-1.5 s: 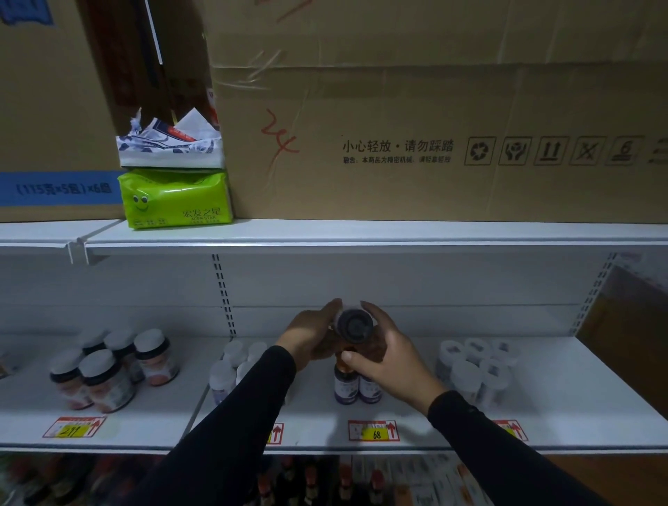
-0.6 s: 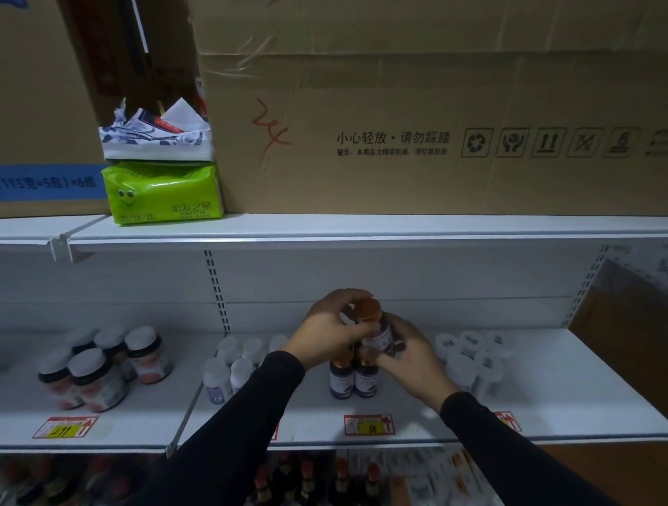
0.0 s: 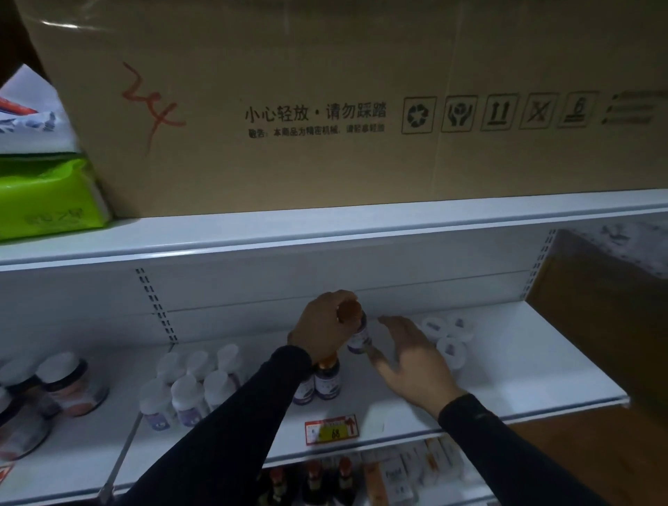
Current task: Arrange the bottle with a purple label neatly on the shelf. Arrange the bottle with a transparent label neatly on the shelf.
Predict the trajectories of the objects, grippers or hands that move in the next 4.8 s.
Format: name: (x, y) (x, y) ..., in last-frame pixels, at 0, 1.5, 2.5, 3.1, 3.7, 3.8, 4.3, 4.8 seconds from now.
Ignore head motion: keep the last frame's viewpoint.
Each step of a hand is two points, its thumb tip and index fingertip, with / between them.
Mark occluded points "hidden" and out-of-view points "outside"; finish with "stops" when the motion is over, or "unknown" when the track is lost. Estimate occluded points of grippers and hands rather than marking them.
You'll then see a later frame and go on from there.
brown bottle with purple label and orange cap: (354, 326) hidden (343, 337) stops
small white bottle with plain cap: (424, 367) (424, 367) (432, 360) (438, 334) (438, 326) (438, 326) (438, 322) (441, 317)
left hand: (354, 317)/(355, 306) (405, 340)/(397, 320) (439, 363)/(415, 339) (429, 309)/(412, 307) (424, 295)/(408, 292) (428, 294)/(408, 292) (427, 287)/(410, 287) (426, 290)/(411, 288)
right hand: (370, 348)/(379, 321) (467, 351)/(474, 320) (466, 358)/(459, 330) (434, 363)/(436, 315) (434, 355)/(433, 309) (433, 355)/(433, 308) (429, 349)/(434, 303) (433, 344)/(436, 299)

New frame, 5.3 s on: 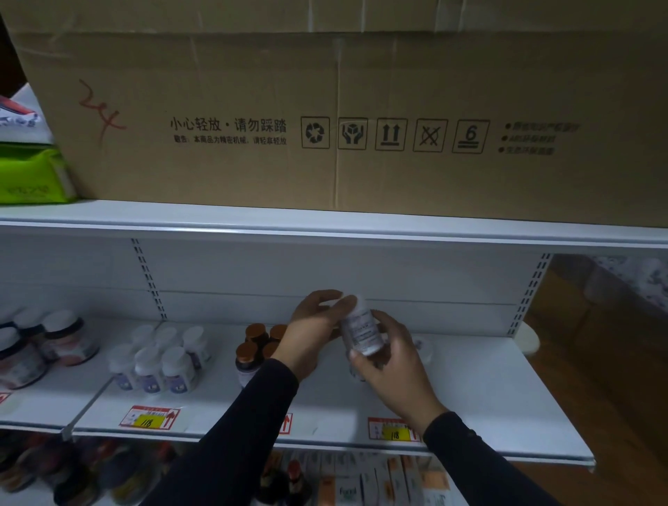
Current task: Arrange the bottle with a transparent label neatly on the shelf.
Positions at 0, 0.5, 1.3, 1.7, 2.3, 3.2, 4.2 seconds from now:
small white bottle with plain cap: (361, 328) (361, 328) (358, 325) (354, 329) (362, 325) (360, 322) outside
left hand: (351, 296)/(346, 294) (357, 293)/(349, 293) (342, 302)/(354, 325) (343, 306)/(352, 320) (370, 342)/(360, 304) (373, 333)/(359, 302) outside
right hand: (351, 352)/(366, 314) (346, 354)/(365, 309) (342, 351)/(356, 312) (344, 351)/(360, 309) (352, 348)/(367, 308) (370, 345)/(380, 305) outside

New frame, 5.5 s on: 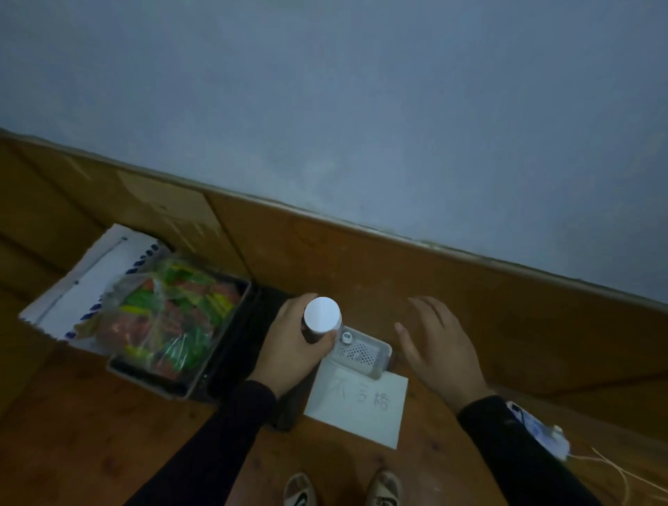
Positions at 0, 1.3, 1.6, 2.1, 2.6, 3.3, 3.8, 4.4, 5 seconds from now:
small white bottle with plain cap: (320, 319) (340, 347) (335, 352) (335, 352) hidden hidden hidden hidden hidden
left hand: (334, 331)/(320, 294) (343, 345)/(339, 337) (304, 297)/(296, 283) outside unknown
right hand: (400, 326)/(411, 302) (360, 348)/(366, 335) (339, 300)/(345, 278) (104, 280)/(125, 219) unknown

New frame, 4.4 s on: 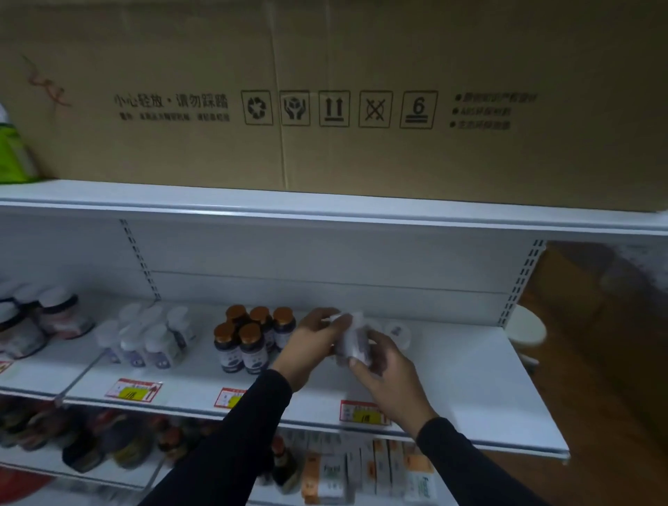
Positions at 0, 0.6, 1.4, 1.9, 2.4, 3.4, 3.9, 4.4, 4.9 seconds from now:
small white bottle with printed cap: (353, 338) (357, 337) (361, 338) (359, 333) (361, 330) (372, 338) (366, 357) (367, 365) (367, 372)
left hand: (348, 318)/(343, 314) (348, 310)/(354, 313) (354, 313)/(354, 315) (353, 304)/(349, 306) (350, 303)/(355, 318) (374, 358)/(368, 321) (376, 364)/(368, 342) (381, 362)/(373, 344) (345, 340)/(340, 326)
right hand: (350, 361)/(358, 334) (358, 354)/(363, 327) (349, 356)/(360, 323) (349, 354)/(362, 319) (351, 351)/(365, 313) (360, 363)/(370, 327) (387, 376)/(396, 347) (402, 380)/(423, 378) (402, 385)/(420, 384)

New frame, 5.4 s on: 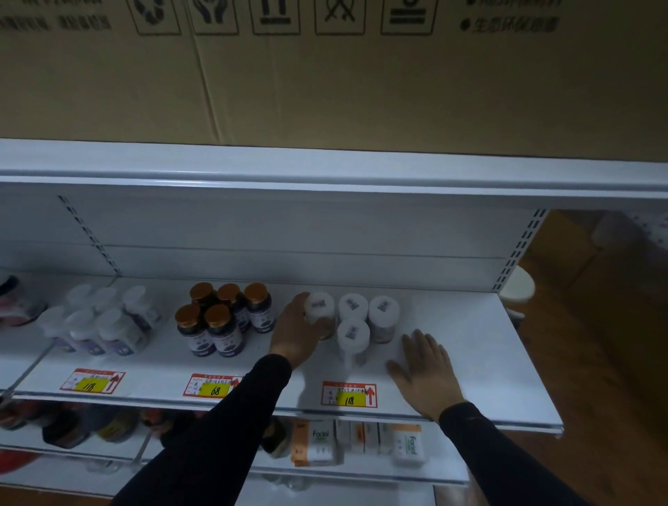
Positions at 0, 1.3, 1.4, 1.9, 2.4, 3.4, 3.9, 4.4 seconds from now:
small white bottle with printed cap: (320, 313) (350, 323) (353, 322) (354, 325) (354, 320) (357, 307) (338, 311) (344, 303)
left hand: (330, 318)/(318, 299) (339, 291)/(343, 287) (343, 290)/(342, 287) (344, 287)/(345, 287) (345, 282)/(350, 284) (350, 290)/(346, 281) (325, 277)/(343, 301) (353, 323)/(346, 278)
right hand: (390, 359)/(407, 331) (342, 345)/(352, 311) (335, 350)/(357, 303) (339, 348)/(366, 296) (342, 346)/(362, 297) (355, 327)/(367, 288) (324, 346)/(350, 285) (338, 333)/(358, 280)

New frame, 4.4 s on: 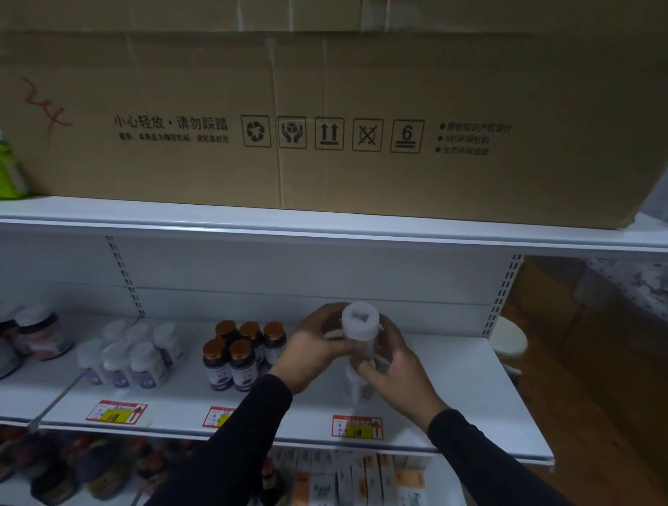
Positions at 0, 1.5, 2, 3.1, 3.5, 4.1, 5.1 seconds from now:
small white bottle with printed cap: (360, 328) (333, 352) (335, 365) stops
small white bottle with printed cap: hidden (361, 344) (361, 344) (360, 322) (364, 339) (366, 334) (365, 333)
left hand: (366, 347)/(359, 311) (340, 358)/(331, 339) (349, 334)/(341, 312) (364, 295)/(355, 304) (367, 305)/(365, 327) (363, 310)/(366, 316) (357, 300)/(362, 312)
right hand: (353, 358)/(369, 313) (391, 387)/(411, 366) (395, 386)/(410, 377) (392, 361)/(400, 344) (354, 363)/(373, 329) (355, 358)/(373, 324) (350, 361)/(372, 318)

